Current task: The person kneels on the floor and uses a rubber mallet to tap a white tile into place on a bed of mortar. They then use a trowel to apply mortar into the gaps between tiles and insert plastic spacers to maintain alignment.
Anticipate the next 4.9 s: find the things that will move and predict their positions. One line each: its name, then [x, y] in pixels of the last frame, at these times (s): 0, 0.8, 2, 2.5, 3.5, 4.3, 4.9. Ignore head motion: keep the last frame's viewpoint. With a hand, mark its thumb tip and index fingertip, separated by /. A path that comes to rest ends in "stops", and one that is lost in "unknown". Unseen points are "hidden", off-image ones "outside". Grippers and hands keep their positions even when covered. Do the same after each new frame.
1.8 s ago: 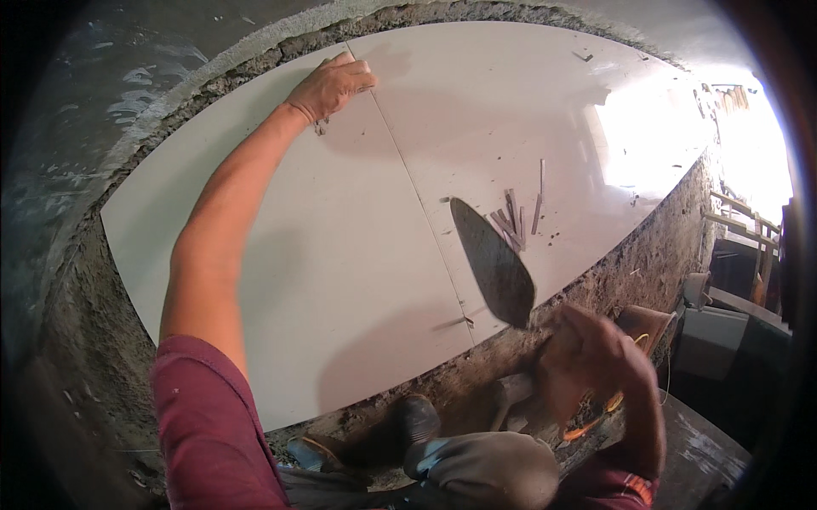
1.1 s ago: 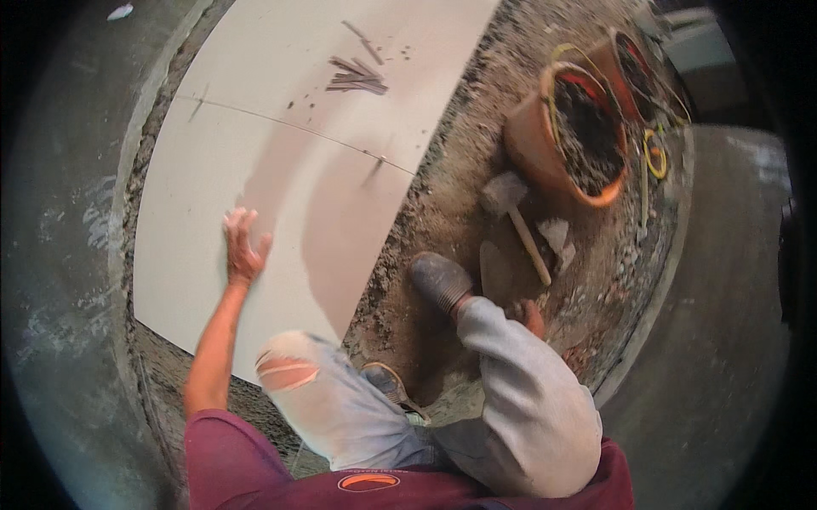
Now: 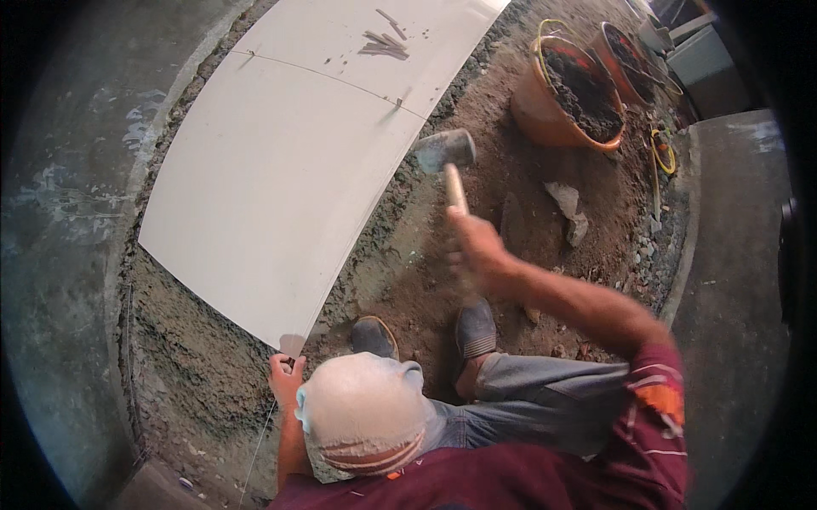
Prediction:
rubber mallet with wooden handle: [453, 178] [416, 188] [400, 194] [412, 168] [450, 199] [423, 173] [320, 246]
left hand: [298, 360]/[285, 362] [302, 360]/[295, 370] [302, 358]/[295, 369] [307, 358]/[300, 365] [368, 179]/[389, 158] [377, 167]/[386, 144] [274, 321]/[246, 283]
right hand: [451, 209]/[451, 226] [416, 201]/[400, 218] [415, 212]/[401, 229] [427, 176]/[405, 183] [446, 226]/[430, 239] [441, 214]/[436, 232] [392, 244]/[390, 224]

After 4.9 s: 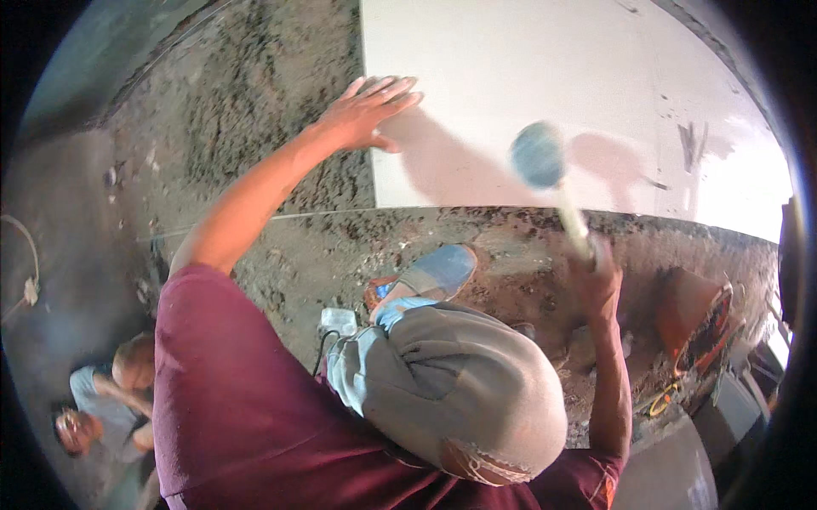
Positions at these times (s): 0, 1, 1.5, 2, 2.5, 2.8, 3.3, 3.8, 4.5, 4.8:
rubber mallet with wooden handle: [558, 191] [590, 369] [589, 371] [588, 373] [596, 381] stops
orange bucket with yellow handle: [692, 319] [692, 319] [692, 319] [692, 319] [692, 319] [692, 319] [692, 319] [691, 318] [675, 321] [690, 321]
left hand: [392, 151]/[417, 97] [338, 209]/[336, 191] [340, 211]/[335, 201] [386, 273]/[383, 264] [380, 151]/[379, 141] [494, 78]/[494, 61] [341, 297]/[357, 250] [166, 438]/[157, 406] outside outside
right hand: [573, 253]/[585, 239] [558, 382]/[565, 384] [568, 373]/[576, 372] [555, 369]/[567, 365] [540, 363]/[559, 369] [521, 349]/[533, 348] [604, 364]/[612, 361] [717, 307]/[710, 306] [701, 359]/[697, 354] [721, 357]/[720, 374]

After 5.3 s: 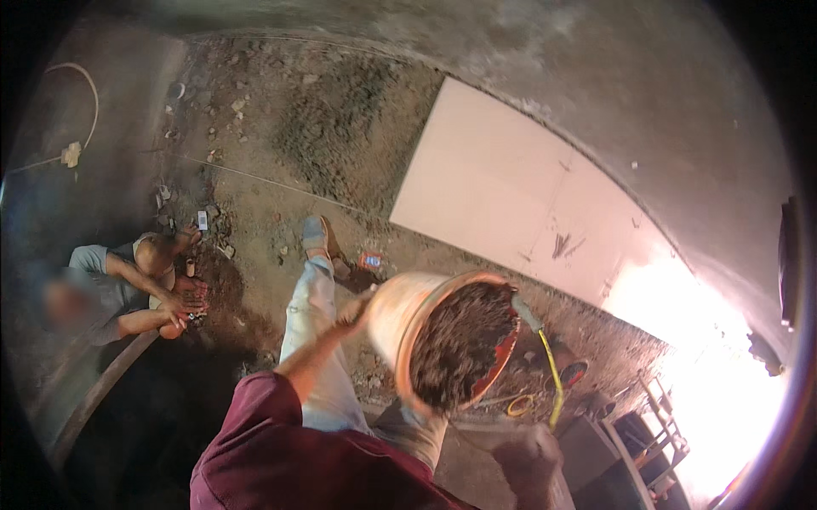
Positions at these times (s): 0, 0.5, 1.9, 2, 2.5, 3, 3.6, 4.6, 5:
orange bucket with yellow handle: [443, 339] [288, 161] [260, 116] [254, 123] [527, 314] [564, 453] [473, 450] [477, 406] [477, 406]
left hand: [369, 292]/[378, 292] [210, 169]/[239, 160] [212, 140]/[222, 130] [211, 149]/[224, 139] [305, 254]/[299, 248] [436, 265]/[429, 248] [397, 295]/[390, 275] [400, 469]/[386, 462] [395, 468]/[384, 462]
right hand: [541, 422]/[532, 442] [324, 154]/[350, 130] [301, 112]/[320, 98] [314, 125]/[323, 113] [523, 332]/[514, 333] [569, 492]/[569, 485] [488, 475]/[485, 471] [546, 396]/[542, 393] [567, 383]/[566, 382]

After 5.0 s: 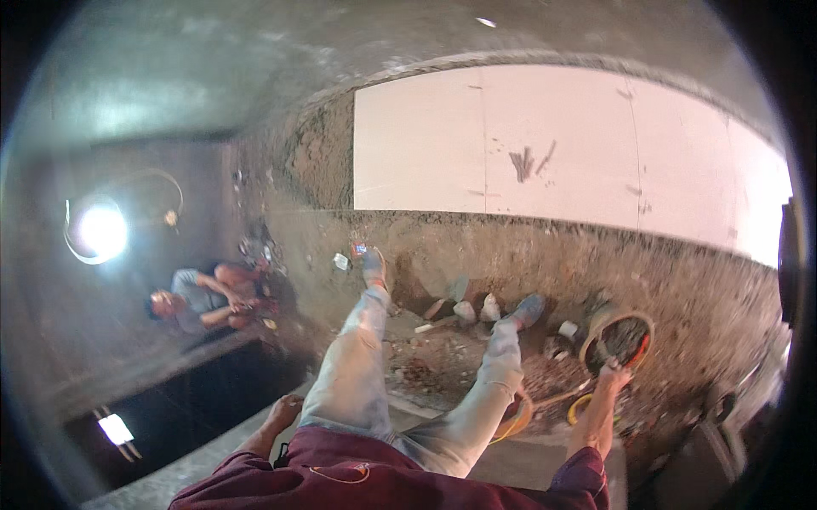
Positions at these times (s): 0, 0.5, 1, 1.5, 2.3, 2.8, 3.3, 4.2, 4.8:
orange bucket with yellow handle: [618, 344] [498, 300] [255, 251] [283, 167] [290, 206] [397, 265] [443, 376] [432, 367] [432, 367]
left hand: [302, 404]/[301, 399] [313, 316]/[316, 316] [255, 243]/[269, 234] [230, 187]/[243, 186] [267, 268]/[282, 275] [250, 290]/[256, 291] [255, 266]/[258, 259] [257, 346]/[260, 356] [268, 358]/[274, 368]
right hand: [629, 362]/[626, 360] [509, 338]/[502, 344] [192, 184]/[201, 190] [278, 135]/[282, 130] [262, 237]/[267, 229] [362, 294]/[371, 289] [409, 383]/[412, 384] [433, 300]/[441, 305] [439, 314]/[448, 313]

